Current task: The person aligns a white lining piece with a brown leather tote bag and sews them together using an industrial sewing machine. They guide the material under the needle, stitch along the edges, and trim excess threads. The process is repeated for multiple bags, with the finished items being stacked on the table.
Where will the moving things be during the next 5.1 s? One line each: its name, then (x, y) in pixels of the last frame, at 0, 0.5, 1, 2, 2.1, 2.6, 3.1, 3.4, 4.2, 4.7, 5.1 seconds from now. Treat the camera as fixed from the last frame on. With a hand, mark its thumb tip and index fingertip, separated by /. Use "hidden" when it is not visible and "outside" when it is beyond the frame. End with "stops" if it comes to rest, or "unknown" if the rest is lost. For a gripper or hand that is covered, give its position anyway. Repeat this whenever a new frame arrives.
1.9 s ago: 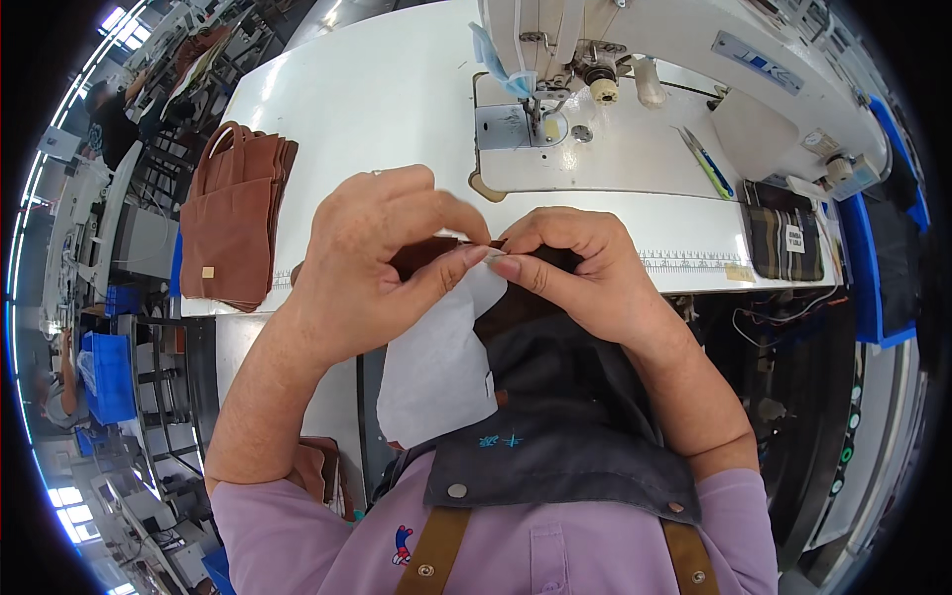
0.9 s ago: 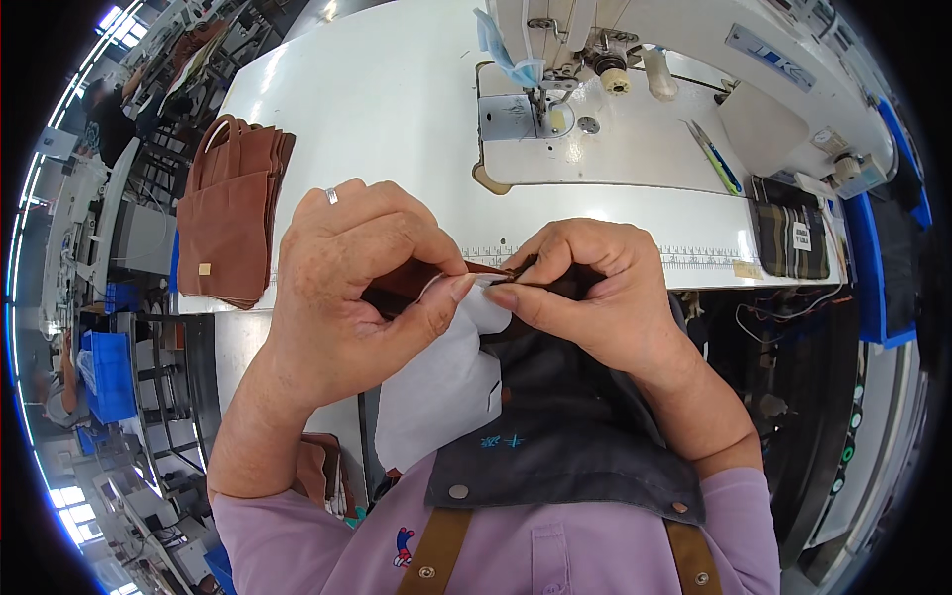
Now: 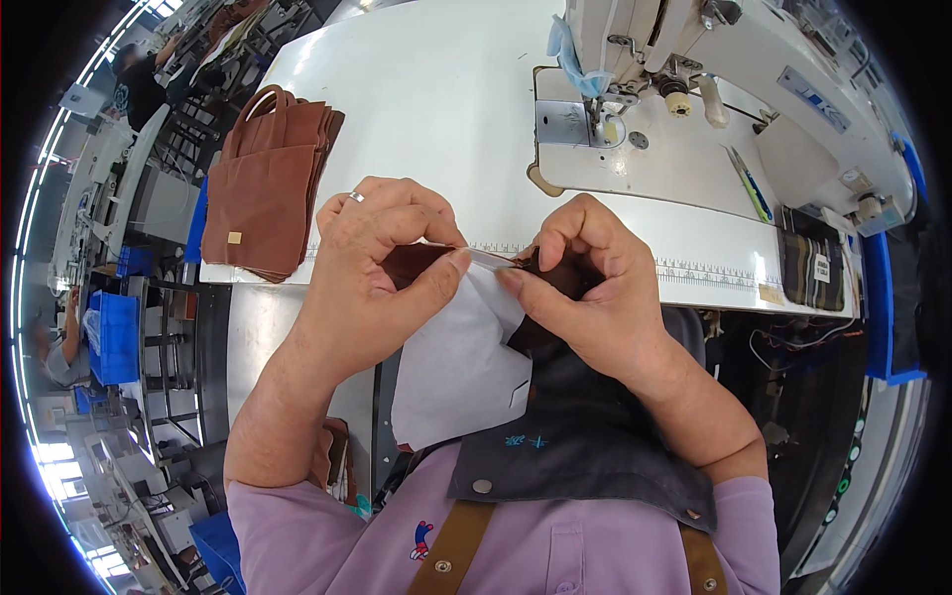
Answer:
brown leather tote panel with white lining: (469, 327) (447, 332) (439, 337) (445, 245) (459, 248) (468, 231) (471, 221) (471, 221) (471, 222) (491, 210) (499, 198)
left hand: (444, 264)/(440, 259) (426, 265)/(424, 255) (417, 268)/(414, 262) (499, 166)/(505, 156) (520, 176)/(531, 168) (536, 191)/(541, 178) (523, 229)/(542, 195) (520, 227)/(541, 197) (519, 214)/(535, 194) (550, 203)/(557, 176) (562, 193)/(561, 174)
right hand: (512, 278)/(545, 262) (482, 278)/(513, 262) (468, 283)/(498, 266) (526, 225)/(524, 212) (543, 230)/(540, 217) (564, 245)/(555, 219) (566, 248)/(556, 218) (565, 248)/(562, 220) (566, 246)/(571, 219) (588, 225)/(591, 198) (592, 205)/(595, 184)

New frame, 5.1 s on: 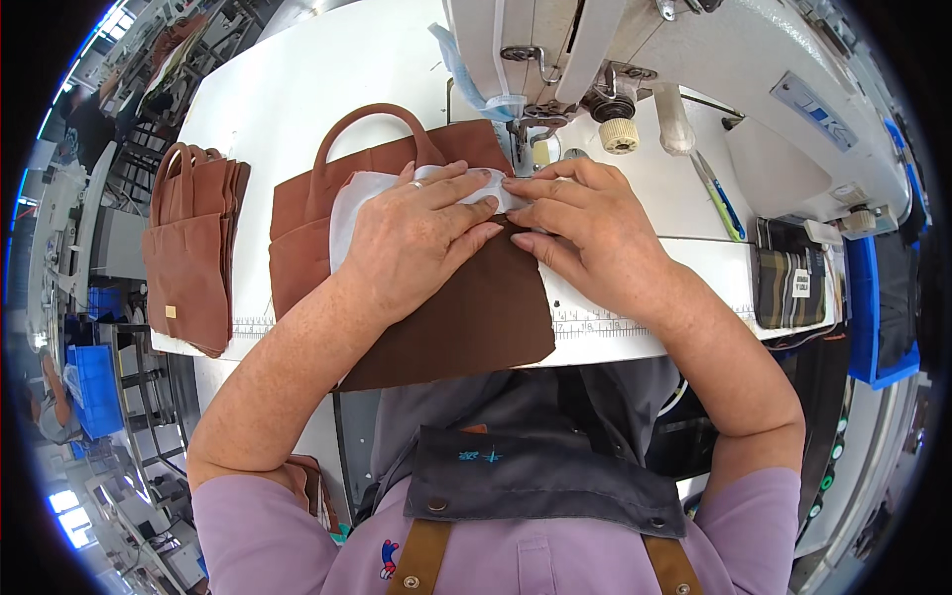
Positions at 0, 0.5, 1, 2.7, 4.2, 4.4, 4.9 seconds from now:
brown leather tote panel with white lining: (414, 250) (419, 231) (423, 214) (425, 207) (423, 174) (423, 154) (452, 146)
left hand: (487, 232)/(486, 208) (490, 206)/(493, 181) (497, 190)/(500, 158) (508, 181)/(500, 146) (498, 139)/(495, 128) (489, 136)/(498, 109) (483, 79)/(492, 53)
right hand: (523, 245)/(524, 219) (527, 222)/(528, 200) (535, 209)/(538, 190) (537, 204)/(539, 181) (542, 185)/(541, 155) (549, 184)/(546, 151) (553, 186)/(550, 166)

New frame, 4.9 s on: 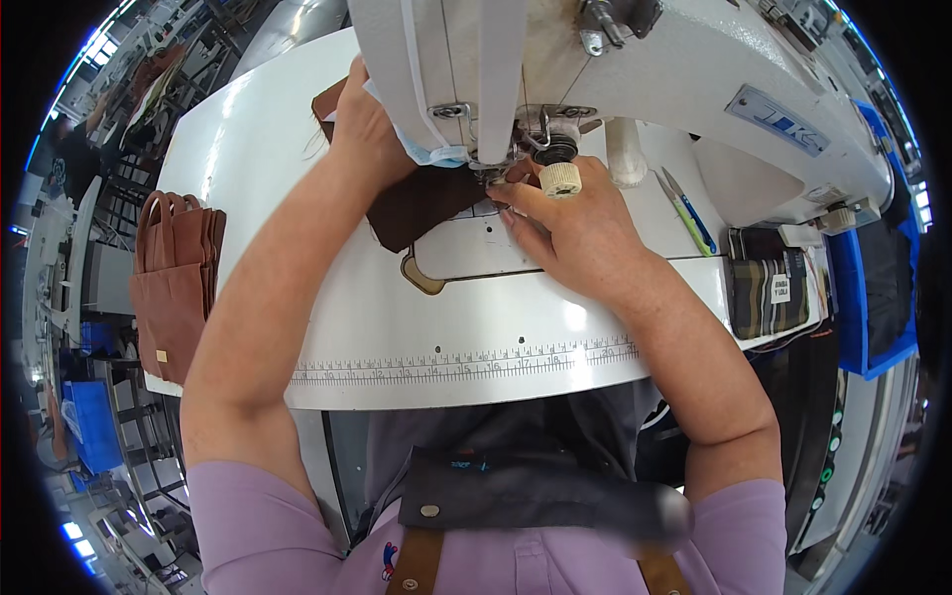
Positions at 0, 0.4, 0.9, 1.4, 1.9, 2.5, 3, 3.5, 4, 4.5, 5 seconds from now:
brown leather tote panel with white lining: (416, 186) (384, 146) (595, 132) (627, 142) (526, 126) (297, 383) (318, 379) (335, 374) (364, 400) (383, 396) (390, 392)
left hand: (445, 113)/(452, 85) (450, 203)/(459, 189) (431, 186)/(444, 174) (412, 185)/(411, 164) (410, 134)/(412, 105) (351, 361)/(312, 342) (323, 317)/(321, 297) (423, 375)/(376, 263) (429, 466)/(414, 358) (438, 464)/(435, 381) (444, 455)/(443, 389)
right hand: (518, 220)/(514, 199) (509, 216)/(506, 200) (529, 164)/(518, 160) (510, 145)/(494, 152) (498, 153)/(487, 179) (503, 217)/(508, 208) (479, 257)/(441, 229) (470, 286)/(442, 259) (504, 435)/(510, 421) (500, 410)/(499, 416) (532, 402)/(516, 398)

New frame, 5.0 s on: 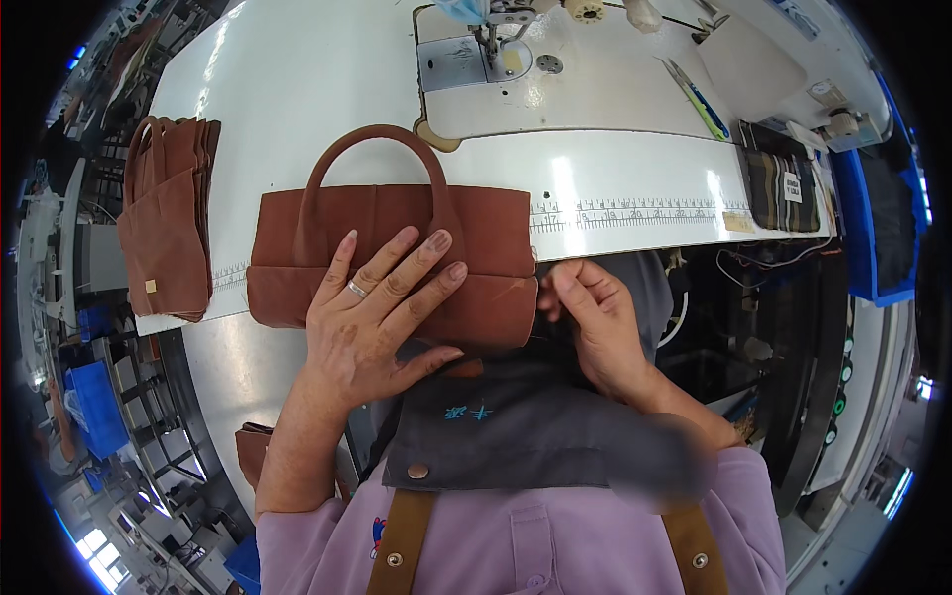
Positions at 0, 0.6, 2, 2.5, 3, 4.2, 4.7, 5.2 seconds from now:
brown leather tote panel with white lining: (394, 268) (441, 272) (281, 479) (233, 533) (233, 533) (233, 533) hidden hidden
brown leather tote panel with white lining: (164, 226) (164, 226) (164, 226) (181, 224) (172, 221) (111, 432) (385, 322) (174, 388)
left hand: (456, 351)/(453, 267) (425, 245)/(375, 134) (252, 485)/(257, 492) (177, 150)/(159, 153) (161, 129)/(157, 151) (57, 387)/(87, 404) (435, 189)/(368, 265) unknown
right hand: (552, 278)/(532, 278) (579, 289)/(559, 269) (526, 212)/(517, 218) (478, 259)/(472, 257) (263, 197)/(233, 174) (174, 232)/(157, 206) (396, 250)/(330, 288) (335, 278)/(347, 310)

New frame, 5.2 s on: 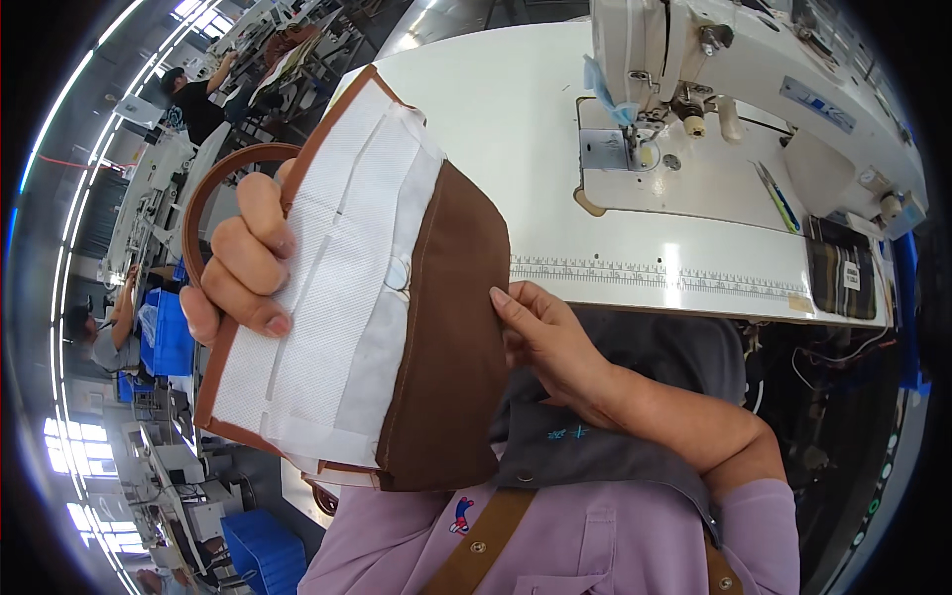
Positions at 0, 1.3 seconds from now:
brown leather tote panel with white lining: (357, 305) (565, 304)
left hand: (172, 317)/(247, 330) (652, 385)/(630, 368)
right hand: (502, 283)/(499, 312) (746, 283)/(735, 263)

